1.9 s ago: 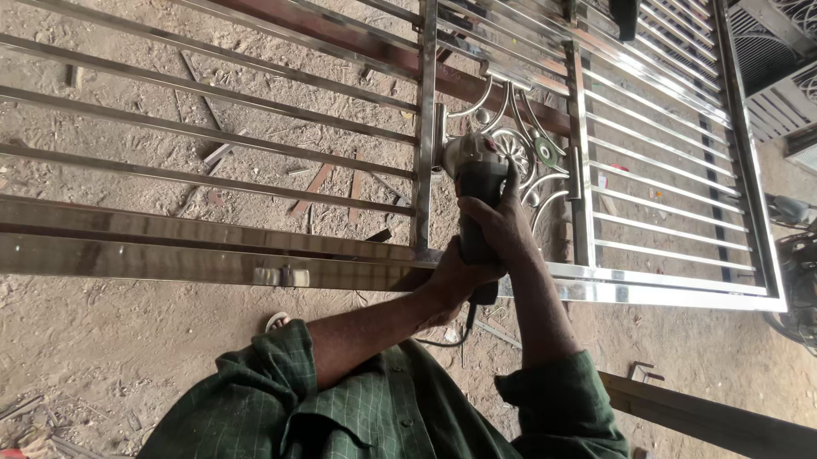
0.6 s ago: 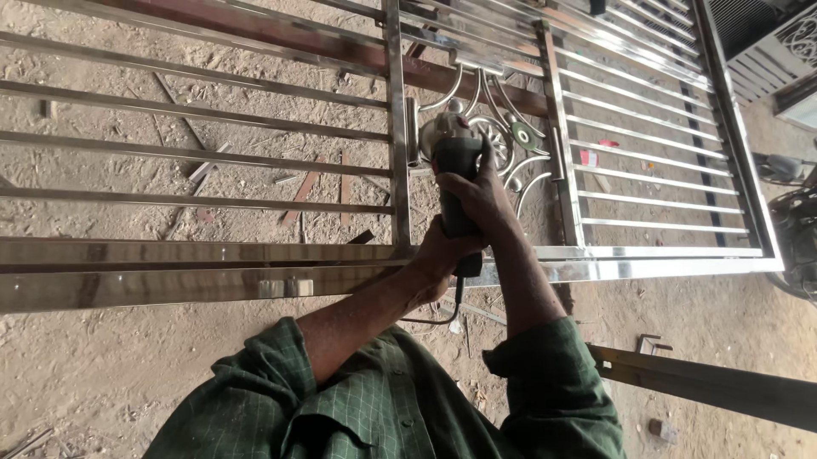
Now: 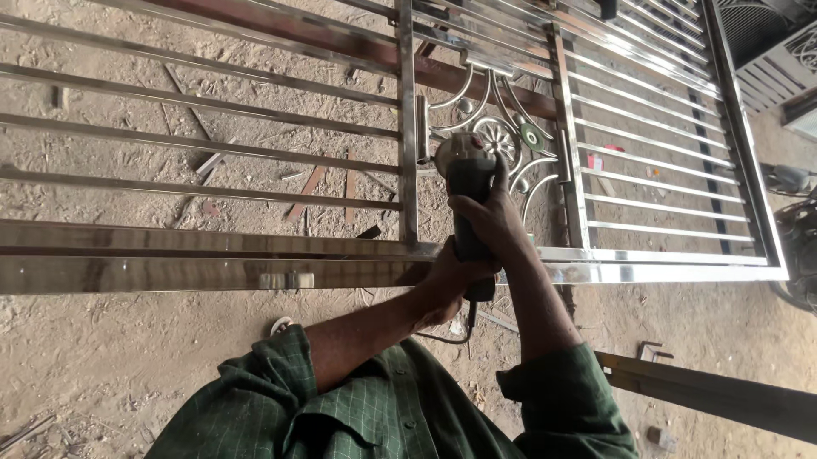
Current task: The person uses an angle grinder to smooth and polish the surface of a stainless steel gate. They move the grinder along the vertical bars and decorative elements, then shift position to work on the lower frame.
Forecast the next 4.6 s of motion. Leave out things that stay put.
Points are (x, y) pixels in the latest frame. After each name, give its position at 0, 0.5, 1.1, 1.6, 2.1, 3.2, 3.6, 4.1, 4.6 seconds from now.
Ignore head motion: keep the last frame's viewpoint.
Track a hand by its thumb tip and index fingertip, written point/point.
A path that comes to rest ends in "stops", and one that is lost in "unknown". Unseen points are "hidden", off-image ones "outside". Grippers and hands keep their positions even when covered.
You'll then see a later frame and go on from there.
black corded angle grinder: (471, 201) (470, 201) (467, 182) (478, 168) (526, 181) (458, 182) (457, 190) (445, 191) (437, 186)
left hand: (499, 266)/(485, 243) (502, 264)/(484, 242) (500, 242)/(489, 226) (515, 222)/(496, 204) (555, 246)/(531, 217) (491, 233)/(488, 217) (480, 252)/(480, 233) (469, 263)/(466, 230) (461, 253)/(462, 237)
right hand: (452, 202)/(504, 149) (455, 203)/(503, 155) (453, 184)/(499, 136) (467, 172)/(504, 116) (526, 188)/(553, 136) (447, 181)/(484, 121) (447, 190)/(492, 137) (431, 197)/(484, 139) (427, 184)/(475, 134)

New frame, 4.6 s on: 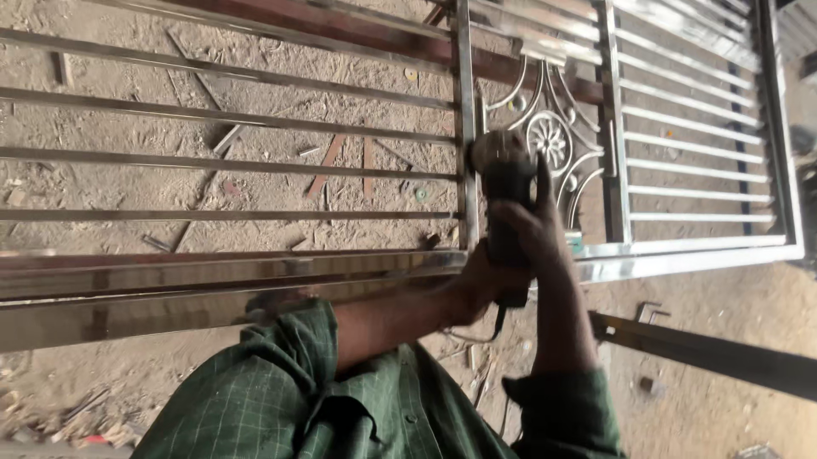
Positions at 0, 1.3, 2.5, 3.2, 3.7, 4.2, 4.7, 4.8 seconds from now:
black corded angle grinder: (507, 207) (533, 240) (513, 216) (514, 183) (524, 190) (529, 193) (525, 234) (524, 233)
left hand: (531, 276)/(527, 256) (547, 312)/(533, 282) (546, 287)/(541, 254) (542, 249)/(520, 226) (565, 245)/(552, 218) (567, 243)/(544, 242) (551, 303)/(533, 292) (545, 297)/(530, 284)
right hand: (500, 208)/(546, 153) (520, 248)/(553, 211) (494, 228)/(552, 166) (505, 181)/(543, 147) (524, 180)/(537, 153) (542, 175)/(517, 166) (529, 224)/(530, 198) (526, 224)/(539, 196)

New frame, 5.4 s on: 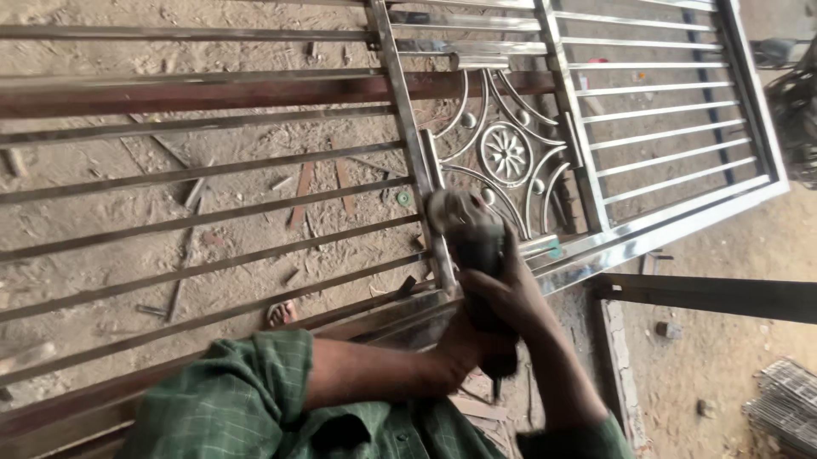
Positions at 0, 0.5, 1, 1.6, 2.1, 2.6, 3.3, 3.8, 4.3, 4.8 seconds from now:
black corded angle grinder: (477, 268) (463, 190) (476, 262) (471, 214) (455, 183) (477, 257) (482, 270) (449, 201) (610, 236) (644, 269)
left hand: (515, 340)/(508, 314) (505, 257)/(498, 235) (511, 318)/(507, 299) (500, 252)/(501, 258) (473, 222)/(479, 228) (487, 312)/(491, 301) (508, 326)/(504, 314) (468, 244)/(471, 240) (615, 307)/(591, 268) (649, 337)/(611, 288)
right hand: (462, 274)/(507, 212) (450, 203)/(492, 139) (484, 245)/(455, 244) (479, 192)/(456, 195) (462, 165)/(444, 162) (482, 249)/(487, 215) (491, 267)/(481, 229) (433, 196)/(467, 152) (618, 243)/(589, 224) (648, 283)/(633, 261)

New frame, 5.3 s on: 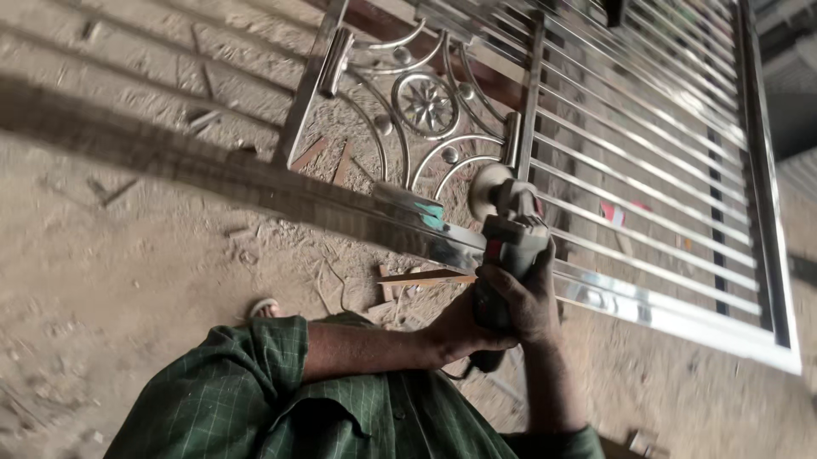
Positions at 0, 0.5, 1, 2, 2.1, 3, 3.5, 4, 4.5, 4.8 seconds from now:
black corded angle grinder: (506, 259) (555, 284) (528, 281) (495, 259) (483, 255) (476, 265) (478, 266) (476, 268) (467, 259) (467, 263)
left hand: (515, 344)/(504, 288) (598, 320)/(589, 308) (567, 323)/(574, 323) (532, 279)/(546, 294) (519, 284)/(526, 288) (504, 315)/(526, 329) (511, 320)/(527, 333) (507, 322)/(522, 327) (507, 289)/(523, 303) (501, 312)/(513, 310)
right hand: (494, 271)/(532, 222) (555, 291)/(544, 219) (508, 270)/(525, 219) (463, 240)/(488, 210) (460, 244)/(491, 213) (452, 254)/(502, 209) (452, 253)/(500, 211) (445, 251)/(489, 211) (447, 244)/(491, 207) (444, 253)/(488, 207)

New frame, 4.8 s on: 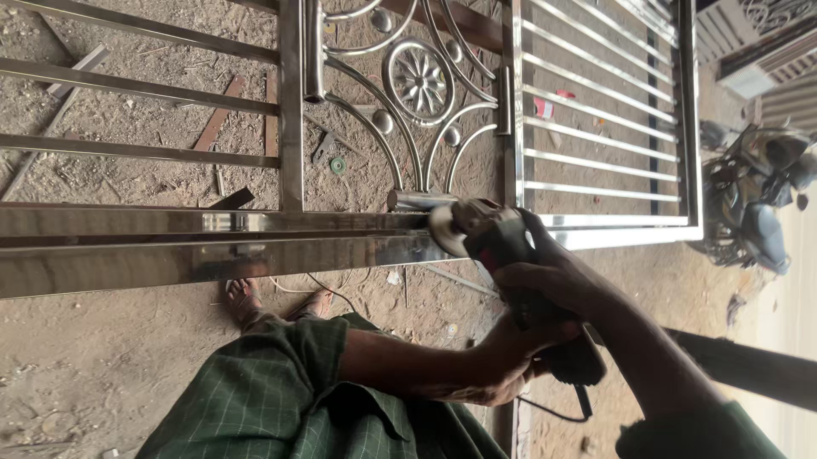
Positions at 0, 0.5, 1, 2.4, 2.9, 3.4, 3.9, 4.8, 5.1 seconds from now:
black corded angle grinder: (518, 274) (517, 271) (517, 274) (507, 278) (501, 267) (497, 280) (495, 277) (483, 267) (521, 269)
left hand: (574, 329)/(562, 305) (565, 326)/(564, 313) (568, 331)/(566, 318) (560, 330)/(558, 314) (555, 310)/(554, 302) (551, 332)/(553, 315) (552, 327)/(558, 310) (543, 310)/(545, 300) (579, 312)/(578, 305)
right hand: (501, 273)/(519, 205) (498, 272)/(523, 205) (502, 275)/(522, 206) (487, 281)/(498, 202) (477, 267)/(483, 194) (476, 286)/(483, 205) (474, 281)/(478, 199) (463, 268)/(471, 194) (491, 262)/(501, 201)

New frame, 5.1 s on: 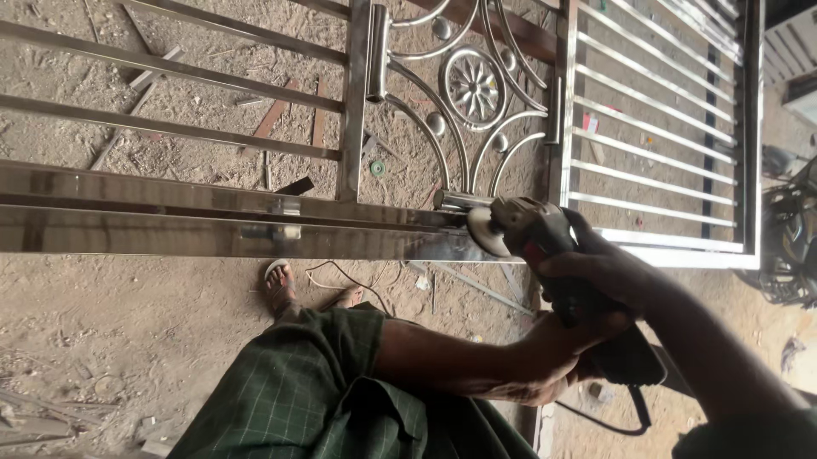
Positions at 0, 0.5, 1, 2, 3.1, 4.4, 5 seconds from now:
black corded angle grinder: (566, 274) (571, 287) (583, 286) (586, 272) (597, 274) (555, 242) (550, 240)
left hand: (626, 320)/(623, 315) (619, 339)/(616, 319) (630, 337)/(620, 307) (647, 318)/(647, 308) (655, 314)/(658, 306) (618, 277)/(601, 242) (617, 284)/(605, 255)
right hand: (537, 264)/(548, 206) (545, 281)/(564, 214) (559, 277)/(575, 218) (554, 266)/(569, 207) (573, 266)/(579, 211) (556, 267)/(569, 209) (559, 265)/(567, 207)

